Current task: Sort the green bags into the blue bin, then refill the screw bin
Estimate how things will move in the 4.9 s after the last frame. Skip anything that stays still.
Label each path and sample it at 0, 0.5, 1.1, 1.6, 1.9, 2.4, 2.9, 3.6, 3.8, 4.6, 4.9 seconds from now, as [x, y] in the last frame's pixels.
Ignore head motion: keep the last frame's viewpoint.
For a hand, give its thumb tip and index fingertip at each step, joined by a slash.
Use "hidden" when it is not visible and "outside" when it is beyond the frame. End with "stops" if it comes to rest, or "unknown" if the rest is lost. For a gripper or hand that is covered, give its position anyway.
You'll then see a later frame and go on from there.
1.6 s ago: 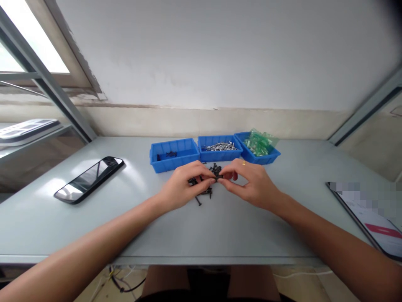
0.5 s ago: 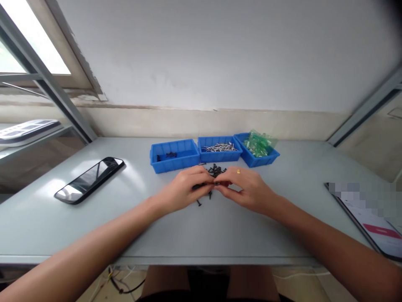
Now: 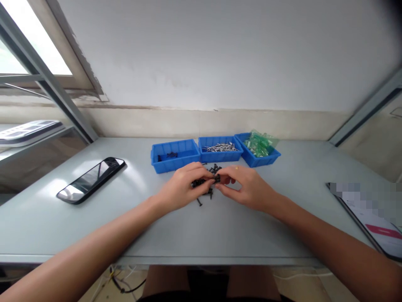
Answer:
black screw: [215, 178] [215, 180] [212, 190] [216, 185] [215, 183] [173, 143] hidden hidden hidden hidden hidden
left hand: [211, 183]/[212, 183] [212, 184]/[214, 184] [214, 193]/[213, 197] [212, 186]/[215, 186] [210, 185]/[214, 186] [174, 147]/[174, 143] [201, 175]/[207, 174] [209, 187]/[212, 187] [208, 185]/[212, 186] [211, 184]/[213, 185] [213, 188]/[214, 192]
right hand: [219, 187]/[217, 181] [218, 187]/[218, 187] [217, 195]/[213, 191] [220, 190]/[221, 192] [220, 188]/[218, 185] [217, 195]/[210, 193] [219, 192]/[217, 193] [219, 186]/[216, 185] [219, 185]/[215, 182] [219, 186]/[218, 185] [219, 189]/[216, 187]

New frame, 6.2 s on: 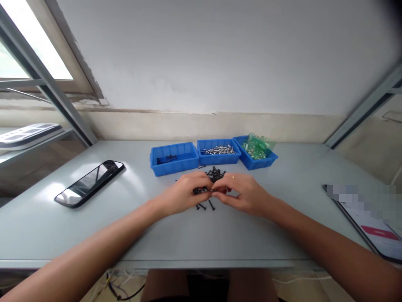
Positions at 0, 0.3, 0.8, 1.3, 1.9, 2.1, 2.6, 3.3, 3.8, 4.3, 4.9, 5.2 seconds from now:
black screw: [212, 191] [215, 184] [208, 177] hidden hidden hidden hidden hidden hidden hidden hidden hidden
black screw: hidden hidden hidden hidden [212, 192] [215, 183] [214, 191] [213, 183] stops
left hand: [213, 193]/[212, 196] [211, 186]/[214, 188] [204, 178]/[206, 178] [198, 171]/[202, 166] [214, 193]/[212, 197] [212, 189]/[213, 191] [212, 191]/[213, 193] [209, 187]/[211, 189] [209, 189]/[211, 190] [211, 192]/[210, 196] [209, 189]/[210, 191] [208, 190]/[210, 192]
right hand: [216, 195]/[214, 192] [219, 189]/[218, 186] [215, 197]/[217, 193] [222, 196]/[221, 199] [217, 199]/[214, 194] [219, 189]/[216, 186] [217, 195]/[219, 197] [220, 189]/[218, 189] [218, 193]/[219, 195] [218, 191]/[215, 189] [218, 193]/[220, 196] [219, 193]/[220, 196]

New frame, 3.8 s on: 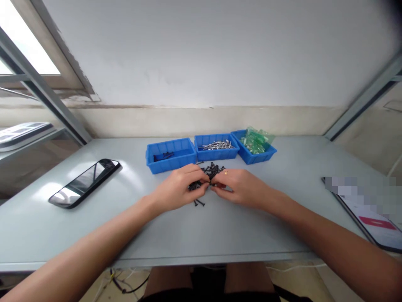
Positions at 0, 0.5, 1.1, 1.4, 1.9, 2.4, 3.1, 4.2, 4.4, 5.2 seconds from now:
right hand: [214, 189]/[216, 191] [214, 187]/[211, 186] [214, 189]/[216, 192] [215, 189]/[216, 192] [214, 187]/[211, 185] [214, 185]/[214, 185] [215, 186]/[211, 185] [206, 195]/[204, 191] [207, 190]/[206, 192] [213, 181]/[211, 181]

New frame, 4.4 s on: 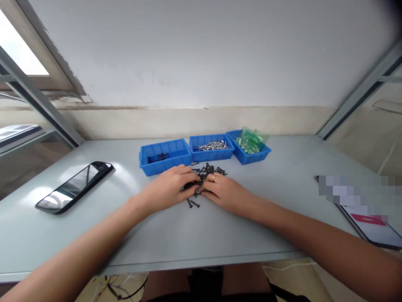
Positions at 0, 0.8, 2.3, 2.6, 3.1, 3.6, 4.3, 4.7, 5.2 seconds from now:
black screw: hidden [203, 180] [203, 181] [203, 183] [201, 188] [204, 182] [203, 180] [197, 173] hidden
left hand: [197, 188]/[200, 185] [201, 189]/[202, 189] [199, 185]/[201, 187] [199, 186]/[201, 187] [202, 190]/[203, 193] [201, 186]/[204, 186] [200, 186]/[203, 186] [194, 174]/[197, 174] [179, 160]/[181, 154]
right hand: [203, 192]/[202, 195] [208, 183]/[206, 183] [206, 186]/[205, 183] [207, 189]/[206, 190] [205, 191]/[203, 190] [206, 190]/[207, 191] [207, 187]/[206, 184] [207, 188]/[203, 180] [206, 193]/[205, 196]

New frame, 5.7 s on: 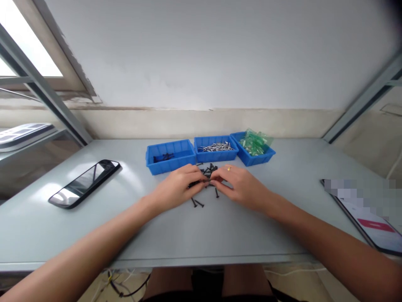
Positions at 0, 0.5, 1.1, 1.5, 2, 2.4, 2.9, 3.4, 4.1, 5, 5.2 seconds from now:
black screw: [209, 180] [209, 180] [209, 182] [211, 184] [209, 187] [209, 178] [176, 147] hidden hidden hidden hidden
left hand: [206, 185]/[208, 186] [207, 183]/[208, 183] [206, 185]/[209, 186] [207, 186]/[211, 184] [206, 192]/[208, 194] [205, 183]/[207, 182] [176, 152]/[177, 150] [207, 187]/[211, 182] [209, 190]/[207, 196] [210, 188]/[208, 195] [209, 186]/[208, 191]
right hand: [214, 183]/[212, 183] [211, 185]/[211, 188] [215, 186]/[211, 186] [213, 188]/[215, 191] [214, 189]/[213, 189] [216, 184]/[214, 184] [221, 187]/[224, 187] [218, 186]/[218, 190] [211, 189]/[210, 188] [213, 187]/[212, 187] [213, 185]/[212, 185]

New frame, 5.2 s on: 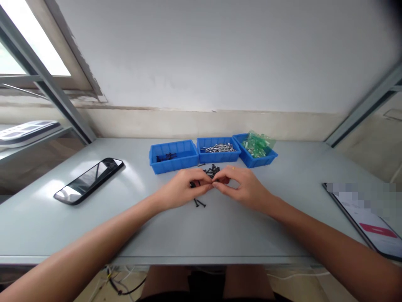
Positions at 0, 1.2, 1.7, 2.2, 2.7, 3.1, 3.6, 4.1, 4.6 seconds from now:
black screw: hidden hidden hidden hidden [210, 177] [210, 179] [210, 180] [211, 182] [211, 187]
left hand: [211, 185]/[210, 190] [193, 166]/[195, 168] [202, 177]/[206, 174] [205, 183]/[209, 182] [206, 181]/[210, 180] [207, 183]/[209, 183] [207, 184]/[209, 186] [208, 186]/[208, 189] [207, 187]/[209, 188]
right hand: [216, 184]/[214, 184] [217, 186]/[215, 183] [218, 185]/[218, 189] [216, 186]/[215, 190] [214, 181]/[212, 181] [215, 182]/[212, 184] [215, 186]/[213, 189] [216, 184]/[213, 186] [215, 190]/[213, 193]

